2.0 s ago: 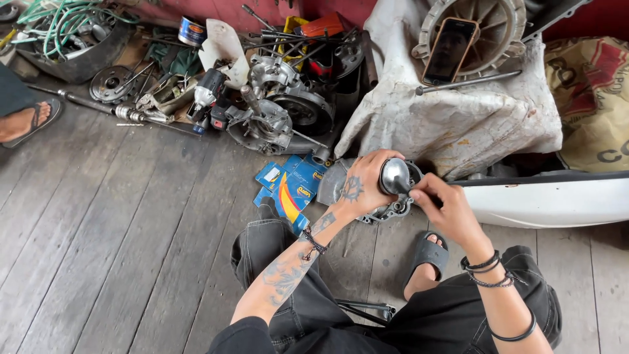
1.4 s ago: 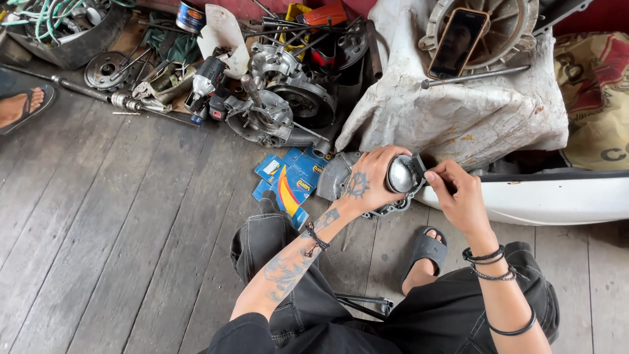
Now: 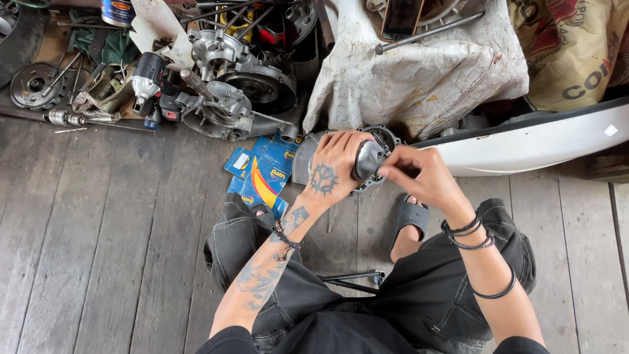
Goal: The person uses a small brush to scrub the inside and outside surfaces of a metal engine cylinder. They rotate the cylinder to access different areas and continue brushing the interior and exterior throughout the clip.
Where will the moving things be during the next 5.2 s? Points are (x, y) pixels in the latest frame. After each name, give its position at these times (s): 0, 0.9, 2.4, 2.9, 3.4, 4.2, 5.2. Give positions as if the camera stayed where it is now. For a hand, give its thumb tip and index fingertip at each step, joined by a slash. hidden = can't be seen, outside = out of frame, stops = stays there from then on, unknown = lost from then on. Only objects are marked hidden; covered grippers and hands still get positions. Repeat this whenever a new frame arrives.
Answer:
silver metal engine cylinder (piston): (368, 159) (369, 160) (356, 146) (351, 152) (339, 151) (342, 152) (344, 147)
small black brush: (403, 169) (409, 154) (399, 161) (393, 162) (375, 164) (373, 155) (362, 172)
left hand: (365, 169)/(372, 141) (367, 179)/(373, 139) (364, 164)/(365, 123) (358, 169)/(355, 129) (346, 166)/(343, 127) (347, 168)/(347, 132) (347, 166)/(348, 129)
right hand: (381, 169)/(385, 172) (394, 152)/(396, 155) (391, 160)/(393, 168) (385, 158)/(386, 169) (362, 160)/(365, 165) (368, 158)/(372, 161) (354, 172)/(357, 175)

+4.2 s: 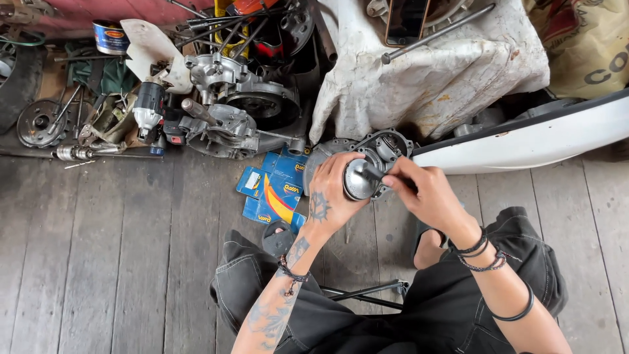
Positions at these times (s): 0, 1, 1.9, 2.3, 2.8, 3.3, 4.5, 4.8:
small black brush: (393, 180) (384, 201) (385, 191) (386, 193) (390, 190) (394, 183) (395, 196) (409, 175)
right hand: (387, 183)/(393, 186) (375, 201)/(379, 205) (378, 189)/(382, 192) (378, 193)/(382, 192) (379, 190)/(384, 192) (383, 184)/(388, 190) (384, 193)/(390, 200) (399, 172)/(405, 179)

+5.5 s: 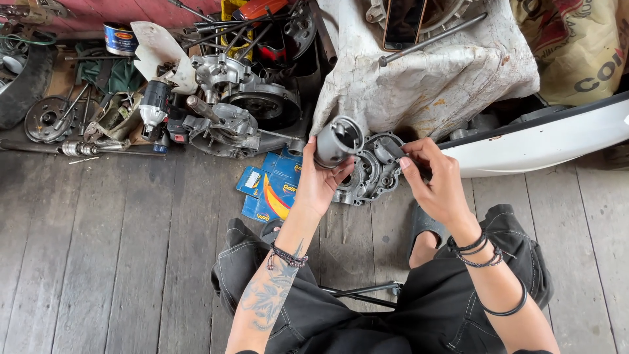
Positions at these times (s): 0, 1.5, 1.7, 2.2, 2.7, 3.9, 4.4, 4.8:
silver metal engine cylinder (piston): (338, 142) (362, 167) stops
small black brush: (415, 160) (403, 169) (410, 159) (406, 170) (409, 163) (407, 165) (410, 166) (415, 161)
left hand: (316, 137)/(339, 147) (357, 152)/(358, 157) (362, 152)/(355, 152) (363, 158)/(369, 143) (362, 158)/(359, 142) (366, 160)/(365, 141) (365, 158)/(364, 140) (370, 160)/(369, 140)
right hand: (405, 157)/(403, 154) (394, 166)/(399, 169) (394, 161)/(403, 160) (373, 185)/(399, 169) (377, 180)/(403, 164) (376, 180)/(402, 165) (377, 179)/(404, 164) (381, 177)/(409, 162)

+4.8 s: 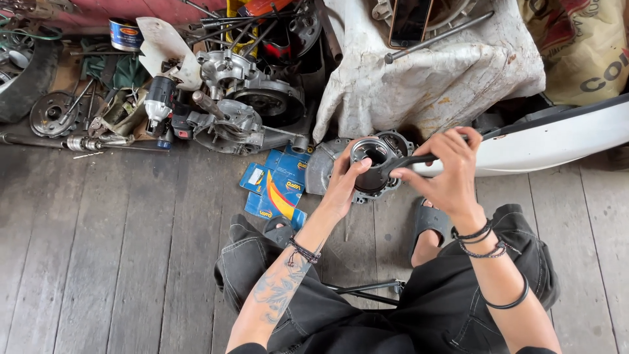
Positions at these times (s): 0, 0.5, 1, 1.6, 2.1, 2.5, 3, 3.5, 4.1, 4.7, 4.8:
small black brush: (421, 159) (425, 158) (416, 163) (418, 161) (418, 166) (419, 161) (413, 166) (421, 160) (398, 175) (412, 168) (398, 178)
right hand: (386, 174)/(414, 160) (391, 173)/(418, 159) (384, 178)/(411, 162) (386, 175)/(415, 160) (384, 179)/(412, 164) (385, 175)/(414, 161) (381, 181)/(410, 166) (391, 173)/(418, 160) (369, 191)/(395, 176) (375, 184)/(405, 171) (367, 192)/(396, 177)

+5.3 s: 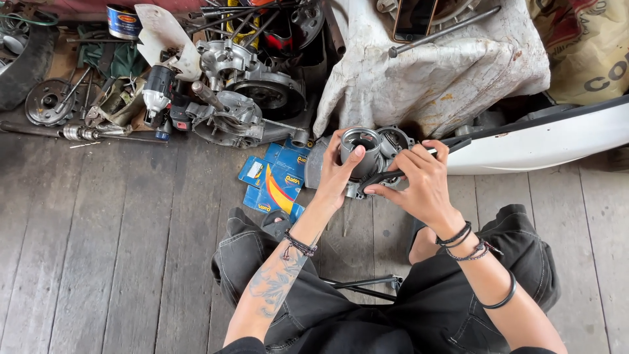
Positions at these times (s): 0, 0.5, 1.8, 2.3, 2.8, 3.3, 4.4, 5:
small black brush: (395, 174) (406, 163) (417, 162) (422, 157) (420, 163) (413, 169) (417, 163) (412, 168)
left hand: (363, 145)/(361, 134) (354, 138)/(361, 130) (353, 138)/(360, 146) (356, 135)/(363, 143) (359, 138)/(364, 145) (362, 135)/(367, 142) (356, 143)/(356, 146) (368, 142)/(369, 143)
right hand: (366, 186)/(394, 172) (373, 178)/(402, 165) (388, 176)/(409, 163) (391, 173)/(414, 160) (389, 181)/(409, 165) (384, 189)/(405, 169) (387, 181)/(410, 164) (384, 187)/(406, 165)

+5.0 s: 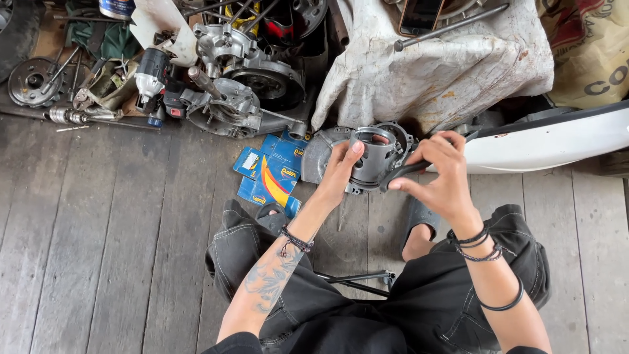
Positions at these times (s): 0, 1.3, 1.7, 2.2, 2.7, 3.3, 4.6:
left hand: (373, 137)/(373, 138) (388, 156)/(365, 151) (390, 158)/(365, 148) (392, 158)/(366, 146) (389, 157)/(365, 149) (389, 155)/(365, 149) (385, 155)/(368, 152)

